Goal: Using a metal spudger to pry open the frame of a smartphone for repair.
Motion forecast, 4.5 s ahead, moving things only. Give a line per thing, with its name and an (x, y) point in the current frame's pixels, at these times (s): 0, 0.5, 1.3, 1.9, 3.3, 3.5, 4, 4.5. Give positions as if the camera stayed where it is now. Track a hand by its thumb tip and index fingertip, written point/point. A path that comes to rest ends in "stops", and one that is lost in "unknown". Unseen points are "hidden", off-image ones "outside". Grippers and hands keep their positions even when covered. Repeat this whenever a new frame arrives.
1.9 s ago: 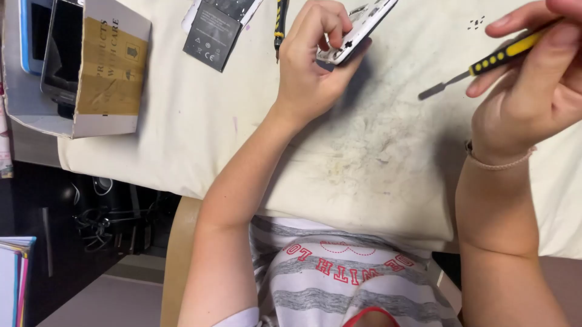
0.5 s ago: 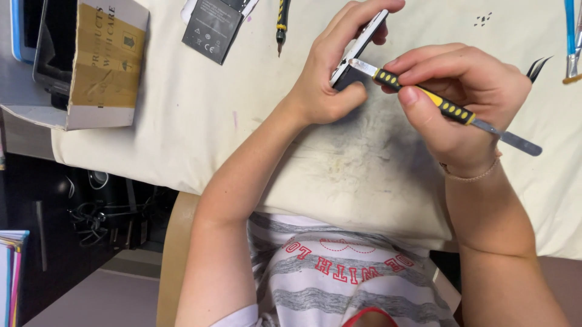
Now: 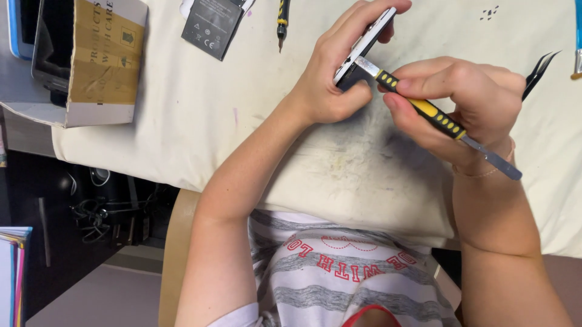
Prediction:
white-framed smartphone with black screen: (365, 46) (372, 49) (373, 54) (366, 49) (371, 56) (369, 55) (373, 63) (382, 71)
metal spudger with yellow and black grip: (424, 106) (430, 113) (444, 104) (474, 104) (477, 83) (470, 78) (465, 99) (460, 118)
left hand: (362, 81)/(400, 8) (348, 74)/(406, 16) (354, 73)/(407, 24) (364, 65)/(403, 24) (368, 74)/(406, 31) (366, 71)/(407, 27) (369, 80)/(408, 44) (374, 96)/(419, 56)
right hand: (388, 93)/(405, 93) (396, 93)/(414, 99) (409, 83)/(428, 89) (435, 80)/(463, 89) (444, 52)/(471, 64) (419, 50)/(442, 38) (401, 60)/(433, 69) (464, 82)/(433, 75)

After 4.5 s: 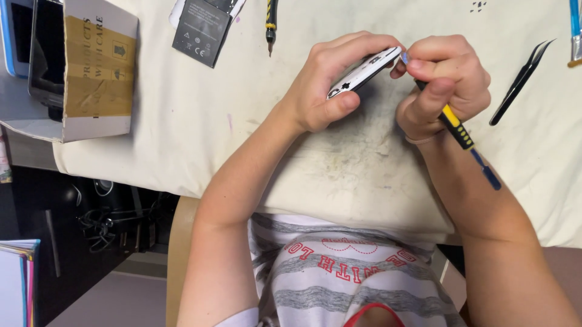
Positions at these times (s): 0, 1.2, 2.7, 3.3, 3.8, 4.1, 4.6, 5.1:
white-framed smartphone with black screen: (365, 72) (365, 70) (369, 77) (367, 69) (357, 56) (357, 55) (358, 57) (355, 53)
metal spudger with yellow and black grip: (447, 114) (474, 98) (437, 123) (489, 79) (463, 72) (463, 71) (464, 70) (433, 99)
left hand: (355, 98)/(402, 54) (356, 88)/(398, 50) (367, 100)/(406, 48) (354, 92)/(397, 46) (336, 79)/(384, 31) (336, 77)/(382, 32) (338, 78)/(383, 33) (333, 73)/(381, 36)
right hand: (448, 78)/(418, 72) (453, 53)/(428, 62) (438, 82)/(419, 80) (454, 43)/(432, 63) (413, 59)/(403, 50) (412, 61)/(405, 49) (415, 59)/(406, 47) (390, 76)/(383, 62)

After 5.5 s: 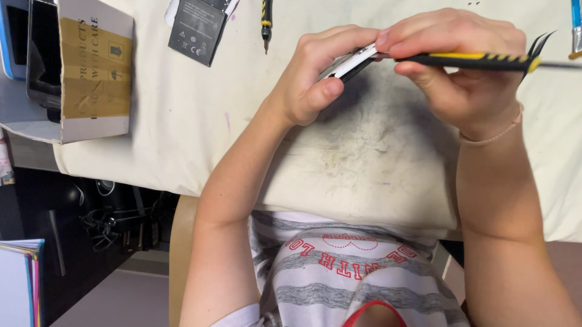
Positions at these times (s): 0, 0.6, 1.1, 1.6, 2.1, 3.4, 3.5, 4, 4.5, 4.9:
white-framed smartphone with black screen: (348, 66) (348, 55) (341, 51) (339, 42) (341, 45) (331, 28) (340, 27) (356, 27) (352, 27) (333, 18)
metal spudger with yellow and black grip: (459, 59) (489, 32) (473, 41) (403, 96) (455, 52) (482, 12) (484, 10) (420, 26) (419, 29) (382, 63)
left hand: (336, 82)/(388, 41) (336, 69)/(388, 35) (332, 63)/(382, 35) (326, 59)/(372, 32) (329, 61)/(378, 30) (312, 64)/outside (343, 63)/outside (343, 40)/outside (350, 42)/(365, 3) (341, 26)/(349, 17)
right hand: (395, 61)/(395, 52) (424, 40)/(412, 34) (410, 40)/(397, 32) (374, 62)/(380, 53) (401, 33)/(398, 30) outside outside (407, 15)/outside (402, 15)/(407, 1) (357, 51)/(361, 43)

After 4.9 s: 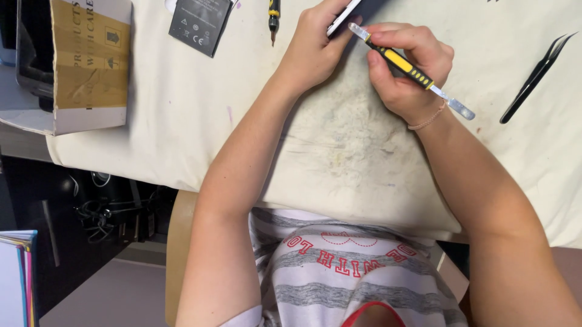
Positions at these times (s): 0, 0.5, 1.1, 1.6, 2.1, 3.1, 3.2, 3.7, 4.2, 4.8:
white-framed smartphone with black screen: (348, 11) (354, 7) (354, 8) (356, 16) (377, 32) (350, 24) (349, 25) (359, 27) stops
metal spudger with yellow and black grip: (398, 62) (391, 65) (379, 79) (397, 61) (452, 68) (387, 92) (380, 93) (377, 101) (386, 93) (397, 83)
left hand: (356, 20)/(365, 10) (356, 24)/outside (347, 30)/outside (355, 53)/outside (386, 72)/(380, 5) (353, 56)/(346, 20) (355, 58)/(347, 26) (358, 61)/(353, 34) (348, 50)/(352, 34) (348, 50)/(353, 35)
right hand: (373, 48)/(378, 39) (364, 54)/(371, 45) (357, 55)/(359, 51) (377, 40)/(379, 18) (417, 51)/(419, 29) (357, 65)/(355, 63) (352, 68)/(353, 64) (344, 70)/(355, 66) (353, 64)/(354, 65) (355, 62)/(363, 59)

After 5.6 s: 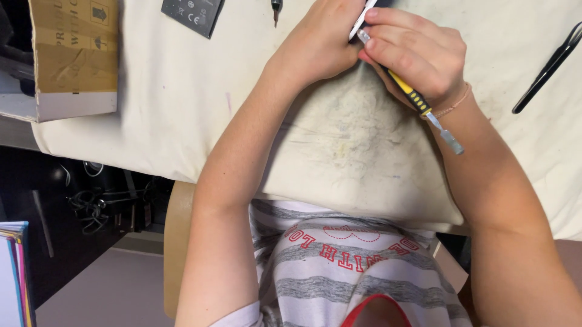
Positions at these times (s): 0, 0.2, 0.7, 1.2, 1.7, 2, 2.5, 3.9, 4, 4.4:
white-framed smartphone with black screen: (366, 11) (368, 9) (375, 7) (366, 6) outside outside (380, 12) (380, 22) (366, 0) (373, 15)
metal spudger with yellow and black grip: (401, 83) (406, 77) (424, 45) (416, 48) (401, 68) (434, 48) (539, 60) (497, 58) (532, 52) (503, 47)
left hand: (357, 38)/(364, 18) (369, 37)/(368, 15) (356, 32)/(376, 6) outside (400, 31)/outside (337, 14)/outside (350, 49)/outside (367, 50)/outside (348, 32)/outside (359, 43)/outside
right hand: (364, 47)/(370, 46) (369, 43)/(376, 39) (390, 7)/(394, 10) (377, 45)/outside (377, 33)/(395, 21) (419, 22)/outside (510, 36)/outside (462, 37)/(459, 30) (489, 21)/(461, 19) (469, 26)/(473, 10)

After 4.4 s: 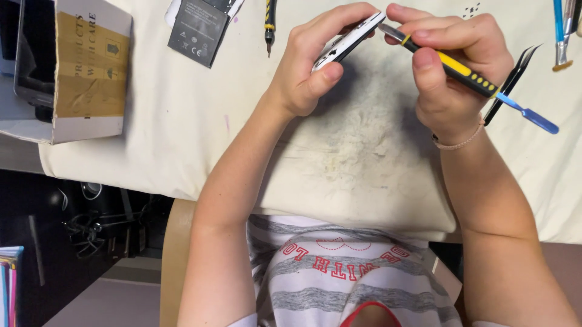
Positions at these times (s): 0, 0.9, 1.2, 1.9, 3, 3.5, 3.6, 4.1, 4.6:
white-framed smartphone with black screen: (348, 42) (346, 51) (347, 63) (348, 60) (328, 38) (325, 38) (325, 44) (306, 29) (334, 40)
metal spudger with yellow and black grip: (453, 64) (441, 83) (480, 54) (480, 56) (448, 33) (413, 71) (410, 74) (425, 2) (403, 2)
left hand: (337, 64)/(372, 13) (360, 81)/(378, 28) (361, 82)/(383, 44) (362, 74)/(382, 41) (340, 39)/(359, 30) (332, 39)/(351, 39) (309, 46)/(350, 36) (279, 56)/(279, 3) (318, 60)/(326, 33)
right hand: (423, 49)/(427, 36) (408, 67)/(414, 53) (425, 52)/(419, 45) (428, 53)/(414, 48) (415, 21)/(389, 22) (387, 54)/(386, 30) (386, 51)/(386, 26) (419, 22)/outside (391, 8)/outside

